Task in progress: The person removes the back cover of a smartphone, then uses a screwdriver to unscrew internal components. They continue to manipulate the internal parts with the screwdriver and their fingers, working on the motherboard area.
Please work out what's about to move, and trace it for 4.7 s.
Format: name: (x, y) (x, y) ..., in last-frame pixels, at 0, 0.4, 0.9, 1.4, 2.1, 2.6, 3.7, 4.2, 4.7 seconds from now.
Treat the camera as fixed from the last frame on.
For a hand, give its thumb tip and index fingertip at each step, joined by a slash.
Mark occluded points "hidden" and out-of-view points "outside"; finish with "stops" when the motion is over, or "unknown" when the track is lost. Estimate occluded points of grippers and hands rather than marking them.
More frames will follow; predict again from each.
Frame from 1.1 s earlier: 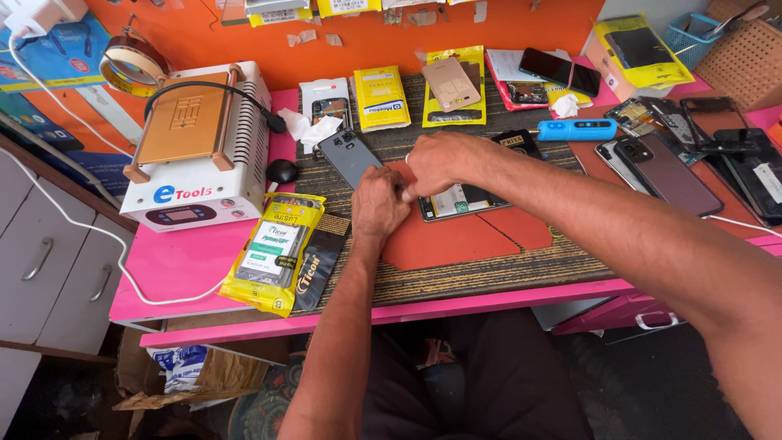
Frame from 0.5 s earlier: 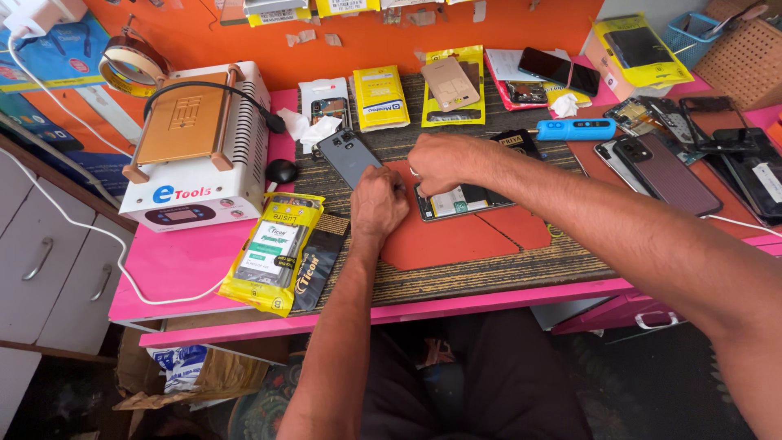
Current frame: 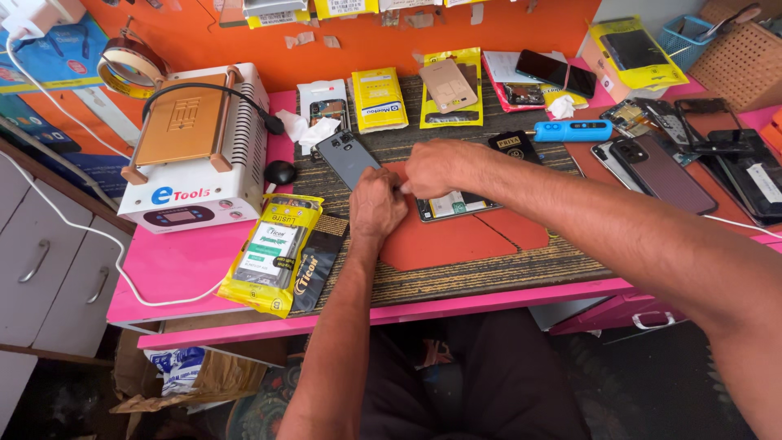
left hand: (399, 191)/(398, 187) (397, 191)/(399, 187) (396, 191)/(398, 189) (409, 190)/(410, 189) (408, 191)/(411, 178) (403, 190)/(409, 185) (399, 191)/(404, 185) (412, 203)/(412, 190) (410, 196)/(409, 184)
right hand: (422, 195)/(430, 186) (417, 194)/(433, 182) (428, 194)/(435, 180) (422, 177)/(437, 167) (421, 172)/(432, 162) (429, 198)/(444, 191) (434, 209)/(426, 182) (431, 188)/(444, 173) (439, 204)/(447, 190)

